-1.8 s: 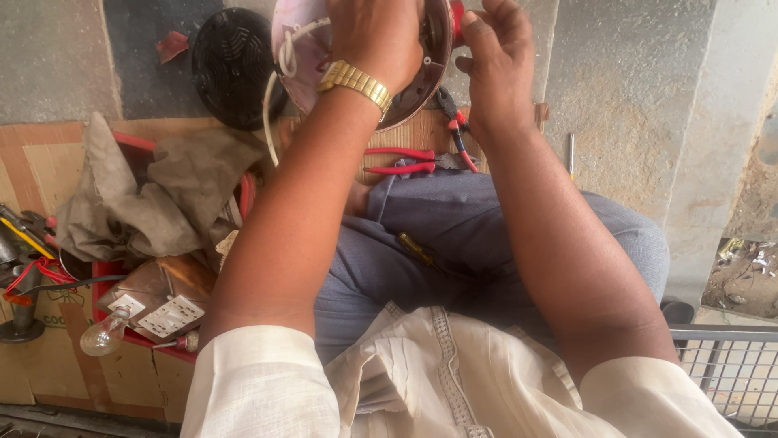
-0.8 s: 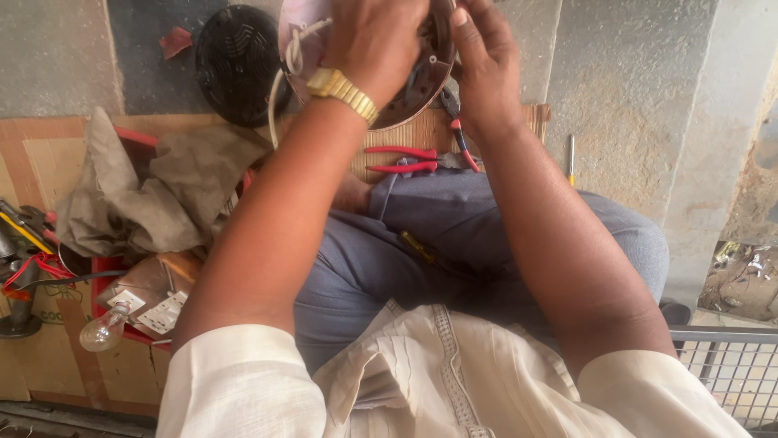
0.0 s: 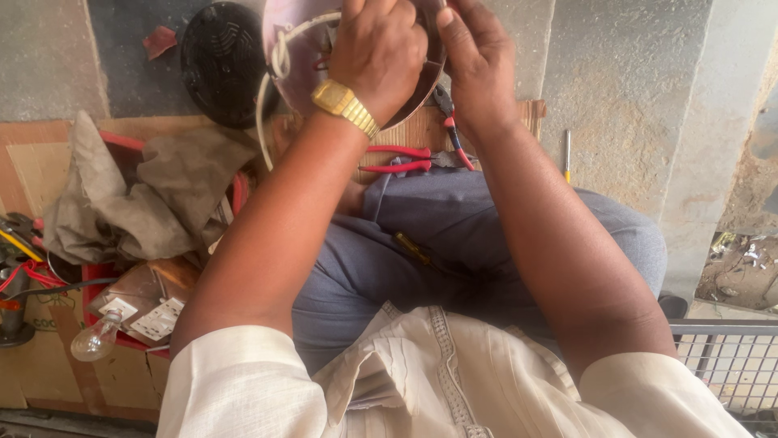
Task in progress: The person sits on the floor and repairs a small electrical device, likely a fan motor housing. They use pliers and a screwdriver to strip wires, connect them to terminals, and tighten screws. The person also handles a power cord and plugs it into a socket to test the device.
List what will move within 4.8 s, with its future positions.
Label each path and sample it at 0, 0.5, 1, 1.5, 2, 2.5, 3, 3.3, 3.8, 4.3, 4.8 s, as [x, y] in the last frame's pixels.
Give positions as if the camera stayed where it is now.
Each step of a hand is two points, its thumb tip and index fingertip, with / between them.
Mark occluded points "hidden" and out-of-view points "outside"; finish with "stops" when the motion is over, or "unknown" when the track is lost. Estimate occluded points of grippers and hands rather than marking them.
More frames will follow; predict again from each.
pink and red motor housing: [355, 51] [358, 58] [376, 32] [376, 32] [376, 32] [376, 32] [376, 32] [376, 32] [376, 32] [393, 30] [396, 30]
white power cord with plug: [261, 128] [261, 128] [261, 128] [261, 128] [261, 128] [265, 272] [228, 288] [256, 268] [266, 256] [267, 262] [239, 289]
left hand: [414, 39]/[410, 51] [385, 21]/[384, 26] [72, 306]/[98, 298] [118, 363]/[104, 352] [112, 372]/[131, 379] [250, 225]/[241, 227] [211, 271]/[172, 266] [187, 323]/[170, 322] [215, 304]/[196, 307] [213, 309]/[192, 311] [346, 321]/[344, 299]
right hand: [447, 16]/outside [457, 13]/outside [495, 11]/[490, 8] [520, 4]/[521, 30] [511, 22]/[507, 62] [513, 11]/[502, 52] outside/[507, 40] outside/[498, 24] [527, 1]/[505, 28] [473, 23]/outside outside

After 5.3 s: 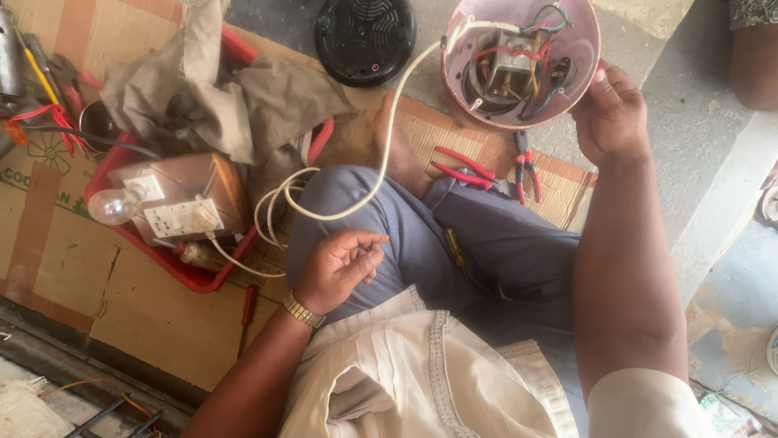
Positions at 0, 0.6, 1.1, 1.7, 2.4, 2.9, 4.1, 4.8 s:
pink and red motor housing: [520, 61] [512, 60] [508, 64] [499, 67] [505, 66] [516, 64] [529, 68] [517, 65]
left hand: [378, 255]/[386, 241] [467, 116]/[423, 79] [468, 114]/[432, 75] [457, 119]/[423, 81] [463, 118]/[426, 80] [472, 116]/[432, 77] [393, 208]/[388, 179] [228, 224]/[205, 222]
right hand: [599, 65]/[579, 55] [603, 57]/[573, 75] [590, 76]/[576, 57] [585, 82]/[572, 59] [590, 75]/[569, 70] [601, 68]/[580, 69] [645, 74]/[588, 73] [642, 94]/[581, 110]

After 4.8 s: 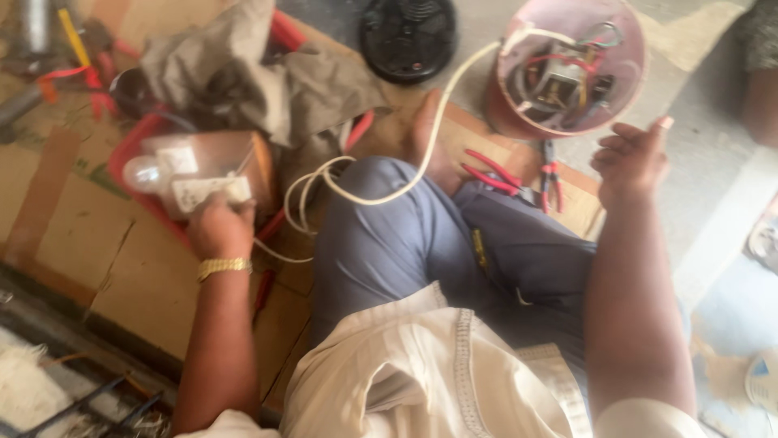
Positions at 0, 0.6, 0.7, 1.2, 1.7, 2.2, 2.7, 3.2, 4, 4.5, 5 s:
left hand: [253, 202]/[229, 198] [264, 167]/[225, 153] [335, 164]/[285, 125] [580, 146]/[586, 115] [600, 48]/[589, 49] [602, 44]/[594, 46] [598, 68]/[595, 61] [610, 48]/[606, 49] [614, 53]/[613, 52] [505, 76]/[502, 43] [148, 203]/[172, 219]
right hand: [676, 110]/[612, 122] [683, 112]/[622, 117] [685, 114]/[624, 117] [693, 107]/[646, 107] [710, 97]/[674, 95] [698, 86]/[690, 85] [590, 76]/[597, 66] [615, 75]/[648, 45] [634, 65]/[648, 50] [688, 80]/[683, 83] unknown

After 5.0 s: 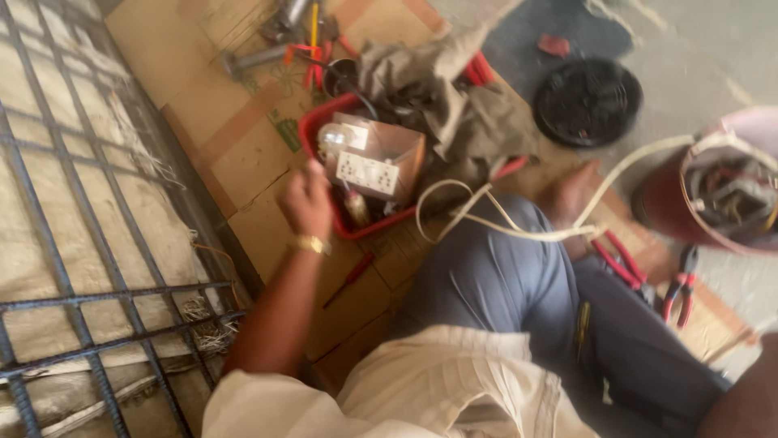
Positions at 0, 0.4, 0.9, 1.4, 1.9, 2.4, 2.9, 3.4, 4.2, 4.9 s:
coil of red wire: [314, 58] [322, 40] [337, 8] outside [446, 111] [427, 132] [415, 107] [467, 207] [599, 413] [557, 428]
black cable with orange plug: [310, 61] [276, 15] [278, 6] outside [316, 79] [237, 50] [243, 38] [347, 25] stops
left hand: [320, 161]/[327, 181] [321, 29]/[323, 27] [325, 28]/[322, 26] outside [396, 92]/[406, 77] [304, 65]/[310, 42] [314, 64]/[319, 56] [294, 67]/[262, 20] [638, 434]/[656, 421] [593, 431]/[598, 420]

